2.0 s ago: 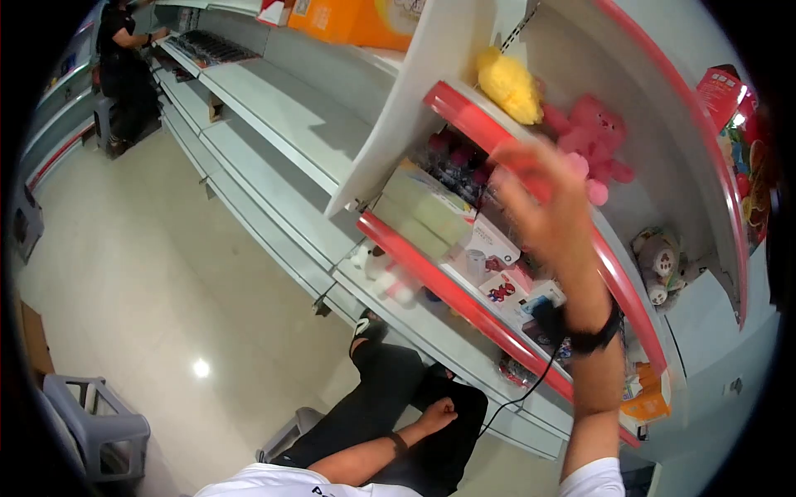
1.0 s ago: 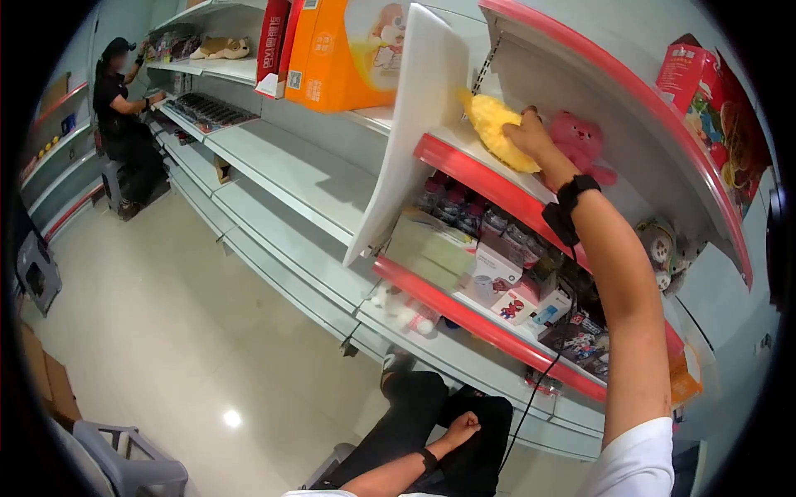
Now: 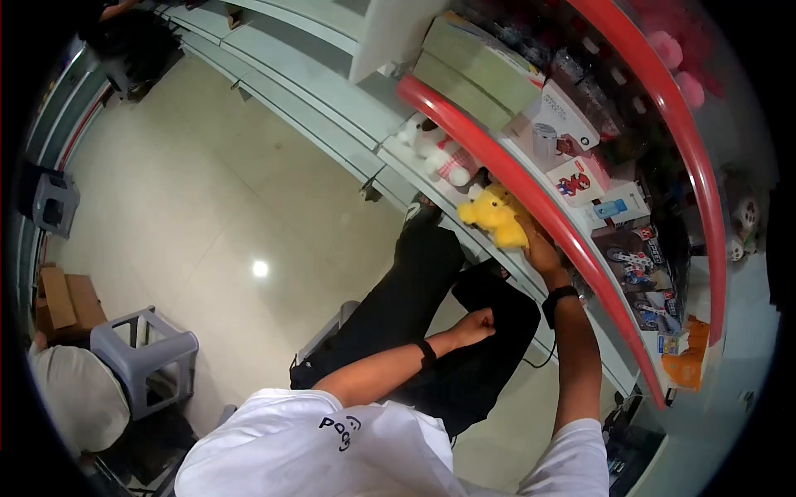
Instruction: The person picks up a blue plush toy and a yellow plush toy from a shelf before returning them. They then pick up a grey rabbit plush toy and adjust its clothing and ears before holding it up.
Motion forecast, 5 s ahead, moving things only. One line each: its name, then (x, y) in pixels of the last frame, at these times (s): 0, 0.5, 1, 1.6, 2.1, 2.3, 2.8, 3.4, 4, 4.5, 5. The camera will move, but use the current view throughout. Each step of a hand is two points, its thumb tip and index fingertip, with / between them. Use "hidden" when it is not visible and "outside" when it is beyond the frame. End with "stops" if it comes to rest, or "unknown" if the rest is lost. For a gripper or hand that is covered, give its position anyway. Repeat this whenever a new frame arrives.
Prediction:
pink plush toy: (682, 43) (682, 43) (682, 43) (668, 28) (683, 40) (721, 59) (550, 297) (545, 260) (533, 260) (553, 268) (553, 268)
left hand: (492, 329)/(489, 322) (496, 330)/(491, 324) (497, 326)/(491, 323) (500, 318)/(492, 314) (497, 319)/(490, 316) (494, 313)/(486, 313) (494, 321)/(490, 318) (484, 322)/(482, 322) stops
right hand: (525, 242)/(518, 214) (501, 241)/(508, 220) (681, 89)/(689, 62) (649, 15)/(665, 17) (681, 25)/(686, 23) unknown

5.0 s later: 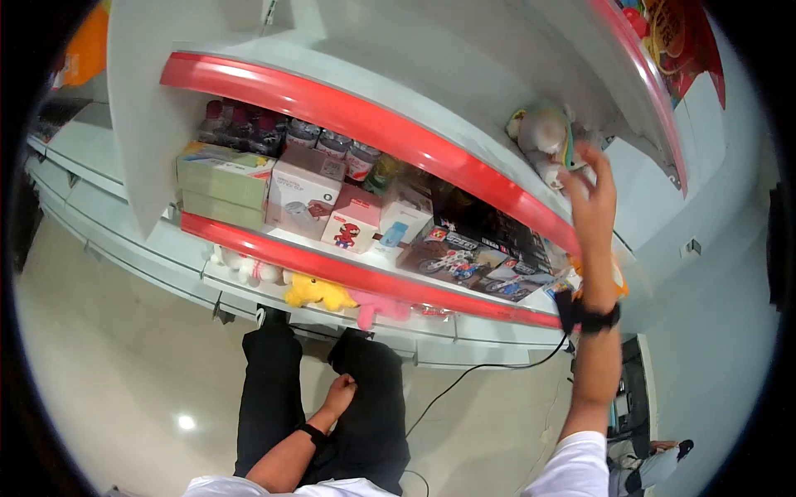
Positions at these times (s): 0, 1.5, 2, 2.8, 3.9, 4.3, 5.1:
grey rabbit plush in a teal dress: (550, 140) (356, 413) (326, 417) (352, 418) (350, 436) (345, 445) (342, 431)
left hand: (353, 380)/(350, 383) (279, 392)/(310, 376) (261, 391)/(247, 368) (342, 436)/(338, 416) (342, 480)/(339, 470) (335, 496)/(329, 489) (344, 481)/(327, 472)
right hand: (562, 170)/(577, 149) (418, 441)/(414, 423) (374, 435)/(374, 394) (393, 422)/(400, 411) (393, 475)/(380, 461) (375, 492)/(363, 487) (346, 482)/(364, 470)

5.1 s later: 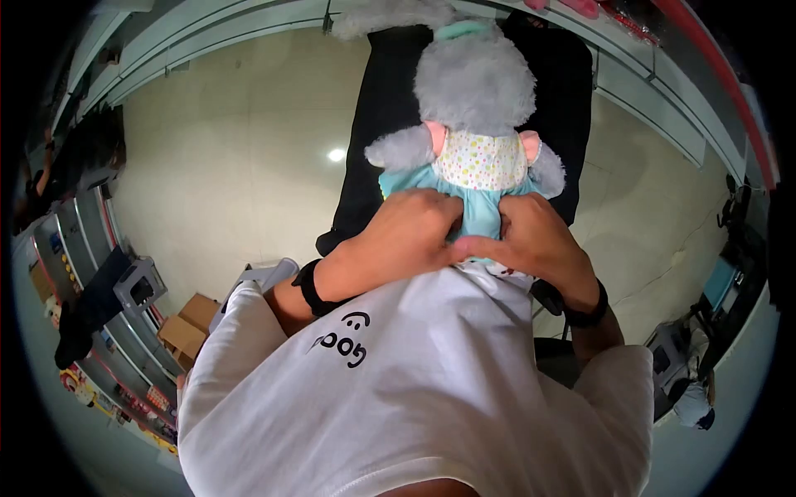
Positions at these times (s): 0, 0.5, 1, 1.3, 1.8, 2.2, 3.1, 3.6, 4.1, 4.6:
grey rabbit plush in a teal dress: (476, 159) (505, 113) (483, 175) (480, 173) (477, 173) (479, 170) (482, 174) (465, 167) (481, 159) (437, 133)
left hand: (466, 247)/(444, 227) (499, 211)/(489, 195) (461, 106)/(474, 111) (428, 179)/(435, 182) (450, 192)/(459, 167) (446, 203)/(457, 203) (437, 185)/(452, 145) (411, 118)/(414, 112) (433, 199)/(427, 139) (324, 143)/(307, 127)
right hand: (468, 251)/(503, 233) (540, 203)/(569, 198) (539, 103)/(510, 115) (563, 194)/(523, 153) (511, 205)/(508, 162) (518, 212)/(509, 170) (550, 206)/(553, 199) (518, 217)/(518, 135) (579, 111)/(573, 85) (605, 161)/(610, 121)

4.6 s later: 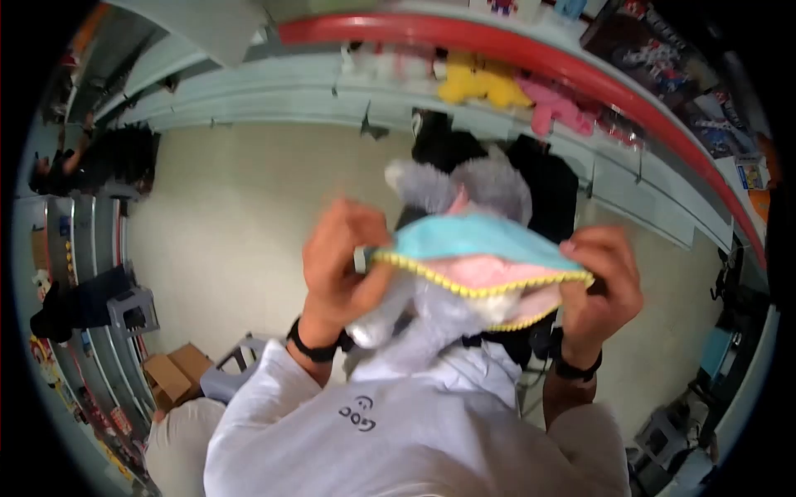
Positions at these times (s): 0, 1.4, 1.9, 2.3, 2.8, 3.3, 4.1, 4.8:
grey rabbit plush in a teal dress: (466, 255) (487, 270) (496, 308) (468, 269) (478, 268) (473, 282) (473, 269) (472, 270)
left hand: (389, 249)/(384, 237) (423, 332)/(454, 323) (422, 237)/(432, 205) (461, 164)/(475, 163) (493, 168)/(493, 168) (495, 154)/(498, 162) (482, 156)/(490, 151) (491, 173)/(496, 164)
right hand: (568, 270)/(569, 245) (557, 326)/(540, 222) (569, 253)/(494, 219) (511, 216)/(502, 194) (538, 162)/(530, 160) (514, 168)/(506, 163) (520, 163)/(516, 150) (517, 166)/(507, 157)

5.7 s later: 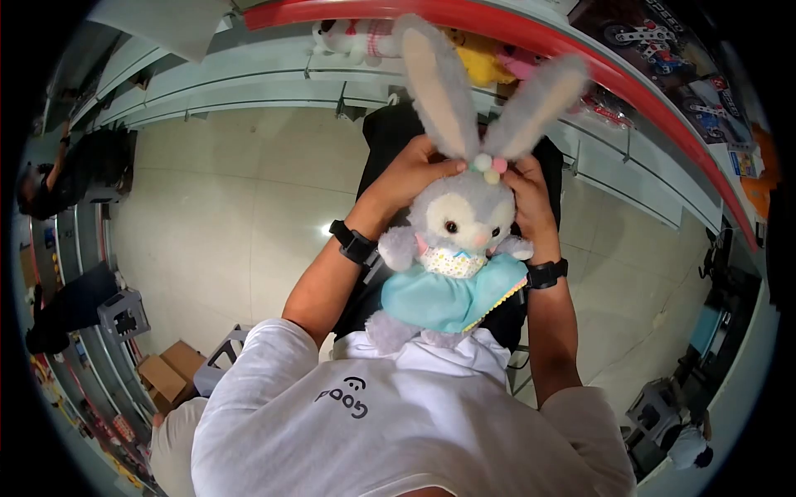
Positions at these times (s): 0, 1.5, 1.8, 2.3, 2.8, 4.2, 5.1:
left hand: (467, 161)/(475, 154) (468, 158)/(479, 136) (465, 149)/(469, 137) (468, 156)/(472, 136) (462, 159)/(467, 140) (463, 159)/(467, 151) unknown

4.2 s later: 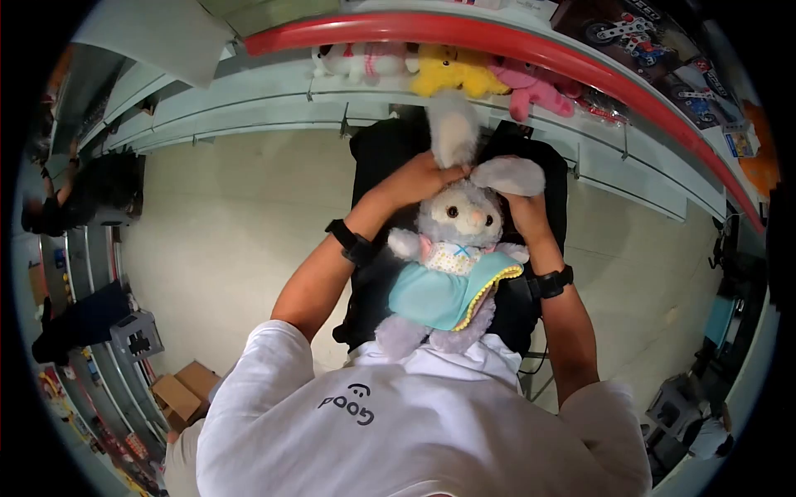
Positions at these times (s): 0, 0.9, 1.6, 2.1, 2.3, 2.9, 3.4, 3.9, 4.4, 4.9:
grey rabbit plush in a teal dress: (453, 258) outside hidden hidden hidden outside (468, 266) stops

